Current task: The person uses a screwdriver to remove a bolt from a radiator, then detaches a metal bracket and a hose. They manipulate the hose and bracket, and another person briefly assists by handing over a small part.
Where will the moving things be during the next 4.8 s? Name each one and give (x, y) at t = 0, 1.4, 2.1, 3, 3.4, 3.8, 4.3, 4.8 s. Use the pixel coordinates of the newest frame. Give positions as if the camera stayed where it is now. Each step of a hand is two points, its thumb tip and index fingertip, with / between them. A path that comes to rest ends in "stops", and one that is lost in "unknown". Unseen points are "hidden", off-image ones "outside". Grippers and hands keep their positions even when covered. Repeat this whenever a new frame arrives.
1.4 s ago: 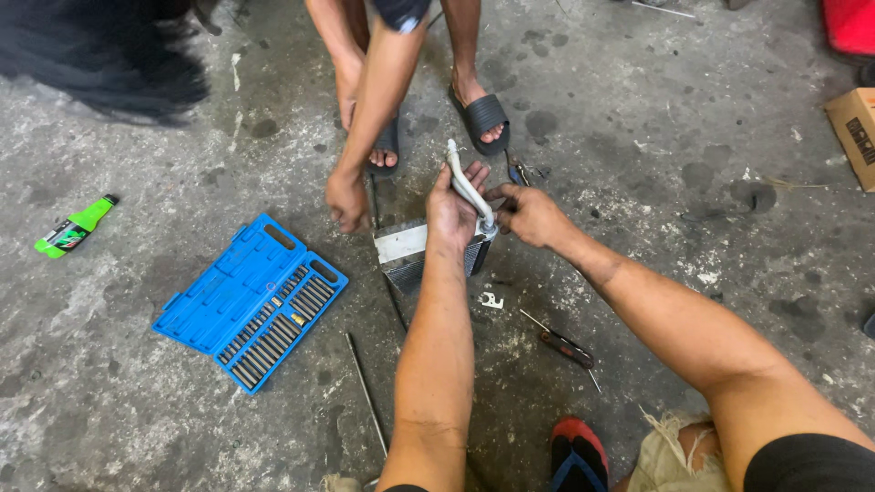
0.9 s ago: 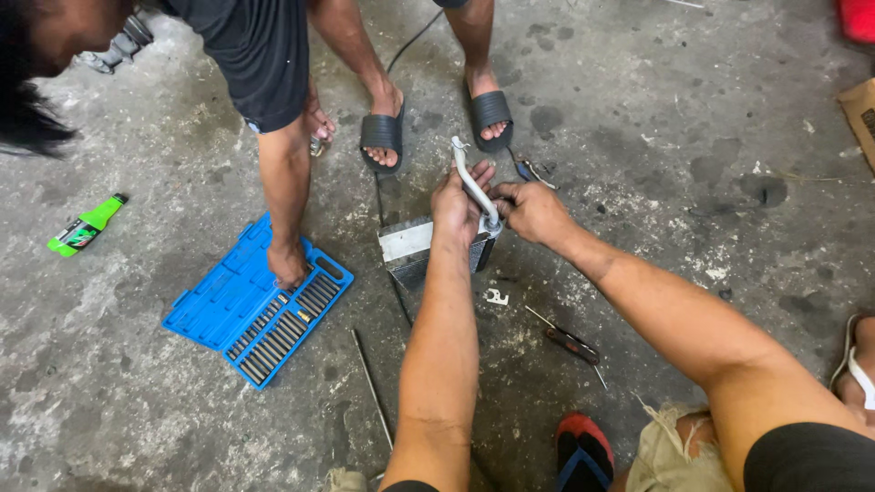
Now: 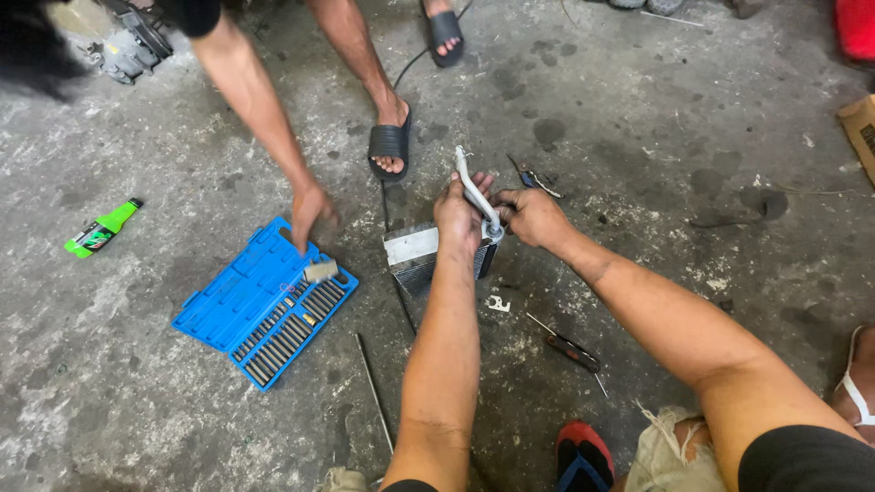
small aluminium radiator core with bent pipes: (440, 249) (442, 244) (456, 244) (448, 237) stops
left hand: (453, 176)/(466, 171) (427, 237)/(399, 211) (420, 183)/(406, 190) (468, 269)/(463, 245) (481, 267)/(470, 249) (481, 265)/(474, 242) (486, 267)/(475, 242) (487, 258)/(481, 236)
right hand: (496, 213)/(489, 204) (494, 238)/(479, 194) (472, 284)/(497, 248) (488, 263)/(484, 246) (485, 237)/(475, 238) (476, 243)/(472, 244) (494, 228)/(482, 230) (489, 227)/(480, 229)

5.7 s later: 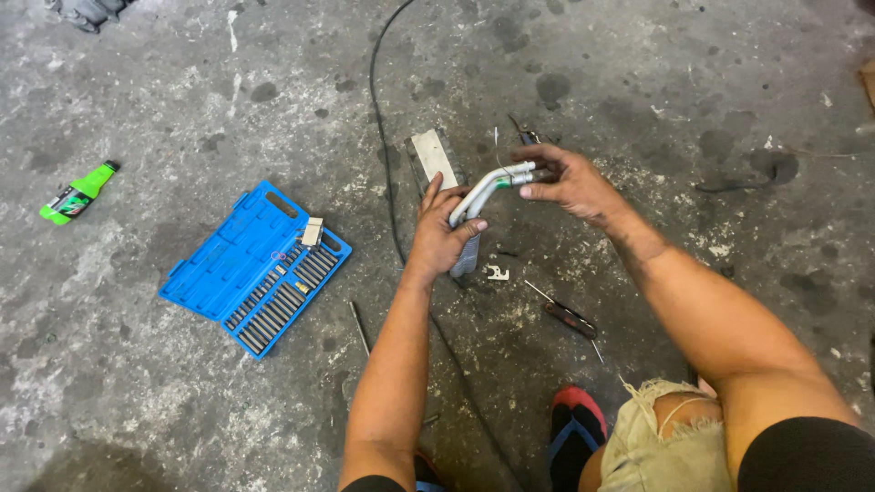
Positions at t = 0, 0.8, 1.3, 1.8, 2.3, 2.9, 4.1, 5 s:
left hand: (488, 226)/(478, 204) (488, 225)/(478, 202) (489, 226)/(479, 203) (488, 227)/(477, 205) (489, 225)/(479, 204) (470, 207)/(458, 183) (463, 186)/(453, 169) (458, 188)/(452, 171)
right hand: (522, 194)/(515, 154) (517, 185)/(515, 163) (519, 195)/(517, 162) (527, 194)/(524, 161) (526, 193)/(522, 160) (594, 311)/(594, 299) (569, 283)/(571, 269) (565, 284)/(565, 270)

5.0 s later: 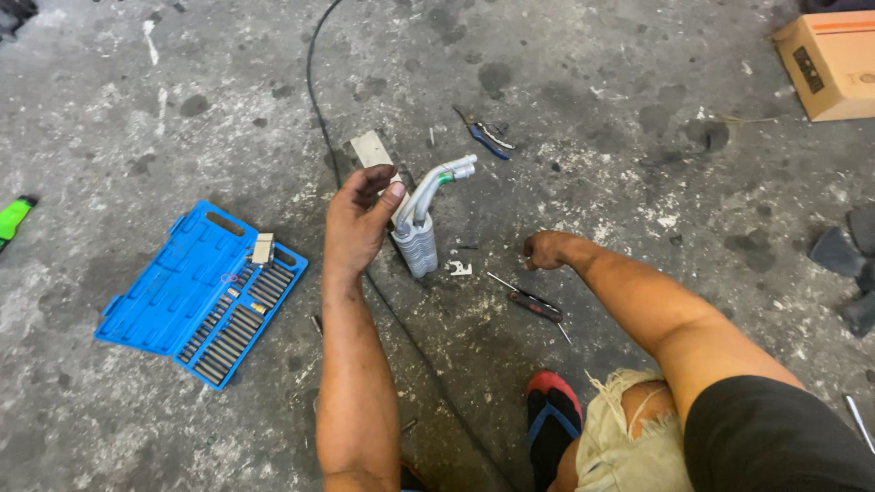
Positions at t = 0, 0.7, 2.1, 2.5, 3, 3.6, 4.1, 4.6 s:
left hand: (400, 187)/(393, 170) (405, 185)/(397, 170) (427, 225)/(408, 196) (427, 228)/(411, 205) stops
right hand: (528, 268)/(527, 253) (528, 267)/(527, 253) (505, 198)/(504, 192) (489, 177)/(483, 151) (475, 186)/(467, 160) (472, 182)/(464, 159) (481, 192)/(471, 135) (435, 171)/(444, 120)

